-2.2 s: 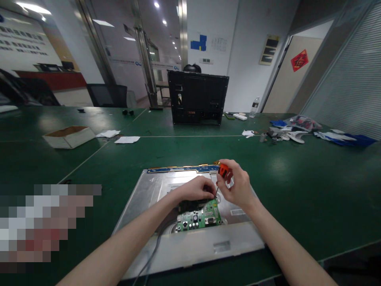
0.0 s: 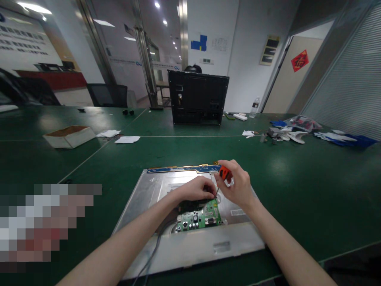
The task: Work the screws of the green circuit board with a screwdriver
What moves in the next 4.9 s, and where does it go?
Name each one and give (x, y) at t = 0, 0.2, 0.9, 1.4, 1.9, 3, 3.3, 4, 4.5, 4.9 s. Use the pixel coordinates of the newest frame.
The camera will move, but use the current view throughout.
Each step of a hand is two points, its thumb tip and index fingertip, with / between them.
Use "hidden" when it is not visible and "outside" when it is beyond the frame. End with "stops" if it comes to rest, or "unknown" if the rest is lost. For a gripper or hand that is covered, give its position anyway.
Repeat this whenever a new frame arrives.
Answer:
right hand: (218, 176)/(218, 165) (216, 177)/(217, 167) (216, 176)/(217, 166) (218, 177)/(216, 164) (221, 177)/(217, 163) (214, 178)/(219, 167) (219, 177)/(217, 165) (221, 177)/(217, 163) (205, 175)/(219, 175) (211, 169)/(222, 171)

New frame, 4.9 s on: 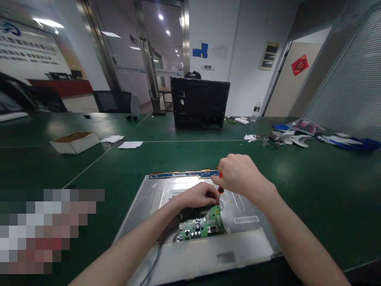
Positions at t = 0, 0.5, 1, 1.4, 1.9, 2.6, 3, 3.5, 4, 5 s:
right hand: (214, 176)/(224, 177) (224, 185)/(221, 179) (215, 181)/(224, 181) (220, 183)/(216, 178) (215, 179)/(223, 181) (217, 183)/(219, 175) (223, 183)/(216, 176) (220, 181)/(220, 176) stops

